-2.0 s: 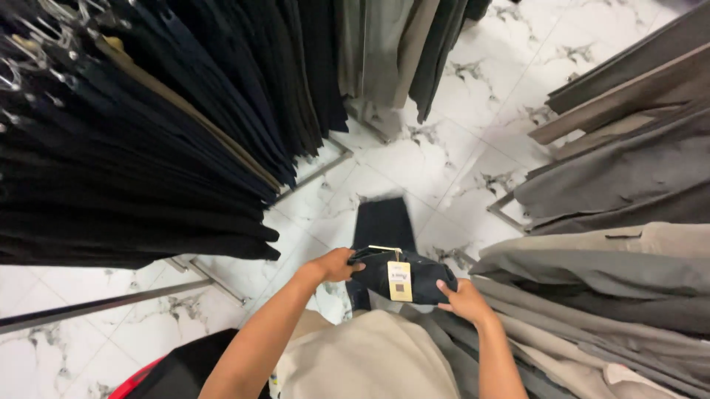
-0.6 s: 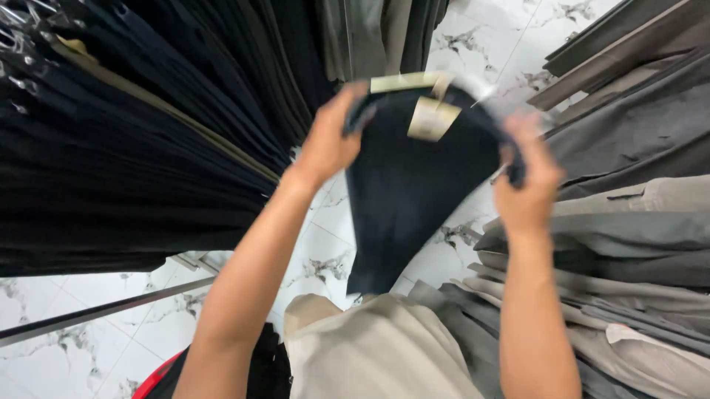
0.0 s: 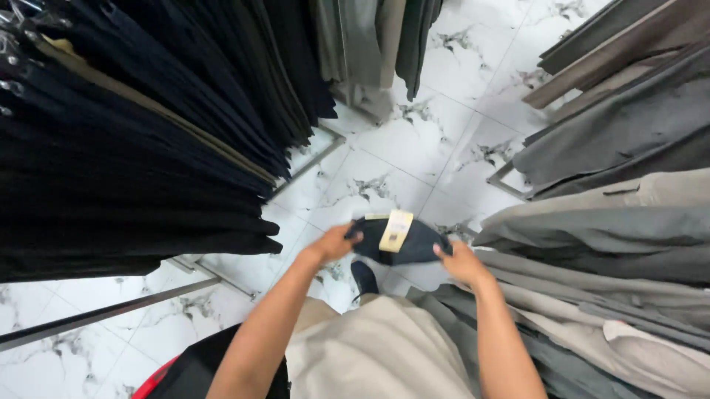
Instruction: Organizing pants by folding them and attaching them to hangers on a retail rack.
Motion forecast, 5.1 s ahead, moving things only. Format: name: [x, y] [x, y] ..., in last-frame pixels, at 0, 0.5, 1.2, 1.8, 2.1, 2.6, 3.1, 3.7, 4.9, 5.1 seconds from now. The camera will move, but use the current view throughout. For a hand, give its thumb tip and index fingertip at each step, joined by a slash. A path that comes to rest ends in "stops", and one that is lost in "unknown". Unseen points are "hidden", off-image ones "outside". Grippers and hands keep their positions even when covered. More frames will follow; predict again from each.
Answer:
dark navy pants with tags: [399, 241] [453, 108] [383, 227] [329, 221] [268, 265] [184, 291] [131, 292] [106, 298] [129, 315] [161, 314]
metal clip hanger: hidden hidden hidden hidden hidden outside outside outside [188, 261] [223, 252]
left hand: [366, 235]/[362, 226] [353, 165]/[367, 131] [326, 213]/[323, 212] [243, 266]/[255, 279] [192, 328]/[181, 335] [121, 356]/[124, 340] [97, 321]/[94, 332] [77, 319]/[61, 357] [110, 330]/[118, 325] [141, 331]/[145, 325]
right hand: [438, 243]/[440, 252] [557, 180]/[574, 134] [449, 187]/[454, 195] [392, 173]/[399, 144] [326, 200]/[321, 168] [212, 210]/[210, 185] outside outside [183, 266]/[210, 270] [220, 256]/[243, 259]

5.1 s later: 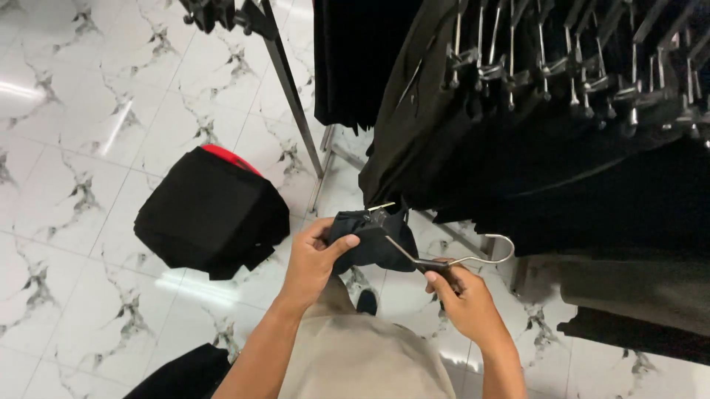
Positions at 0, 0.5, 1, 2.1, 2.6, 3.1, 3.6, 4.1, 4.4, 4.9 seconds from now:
dark navy pants with tags: [372, 242] [396, 295] [390, 313] [400, 311] [405, 314] [411, 311] [415, 320] [404, 296] [395, 297] [399, 300]
metal clip hanger: [428, 266] [430, 304] [437, 314] [480, 302] [470, 298] [463, 294] [469, 297] [437, 264] [428, 264] [445, 271]
left hand: [357, 234]/[353, 223] [374, 284]/[370, 267] [387, 314]/[383, 287] [385, 304]/[390, 291] [393, 309]/[402, 300] [398, 301]/[399, 288] [413, 312]/[411, 303] [363, 275]/[363, 291] [357, 275]/[359, 291] [369, 281]/[375, 281]
right hand: [430, 271]/[430, 291] [447, 305]/[462, 337] [412, 302]/[416, 272] [431, 320]/[438, 280] [432, 310]/[431, 285] [415, 298]/[414, 273] [409, 295]/[404, 274] [450, 298]/[455, 297] [511, 276]/[512, 253] [497, 262]/[503, 251]

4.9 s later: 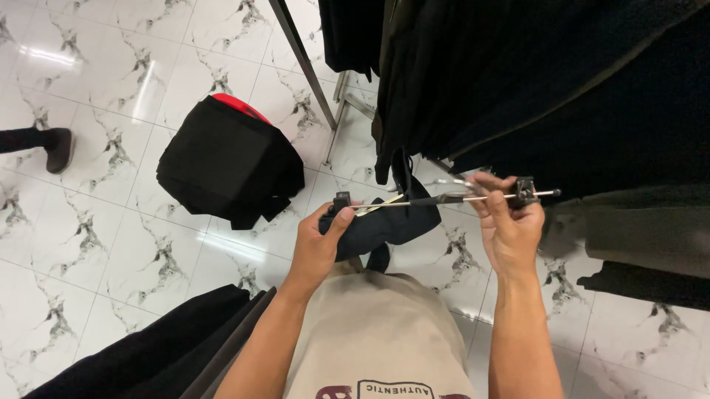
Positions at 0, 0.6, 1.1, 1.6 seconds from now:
metal clip hanger: [435, 199] [438, 190] stops
left hand: [352, 204]/[361, 207] [356, 205]/[358, 199] [360, 200]/[364, 194] [369, 204]/[370, 196]
right hand: [493, 191]/[502, 181] [491, 183]/[493, 186] [490, 178]/[494, 180] [485, 176]/[488, 179]

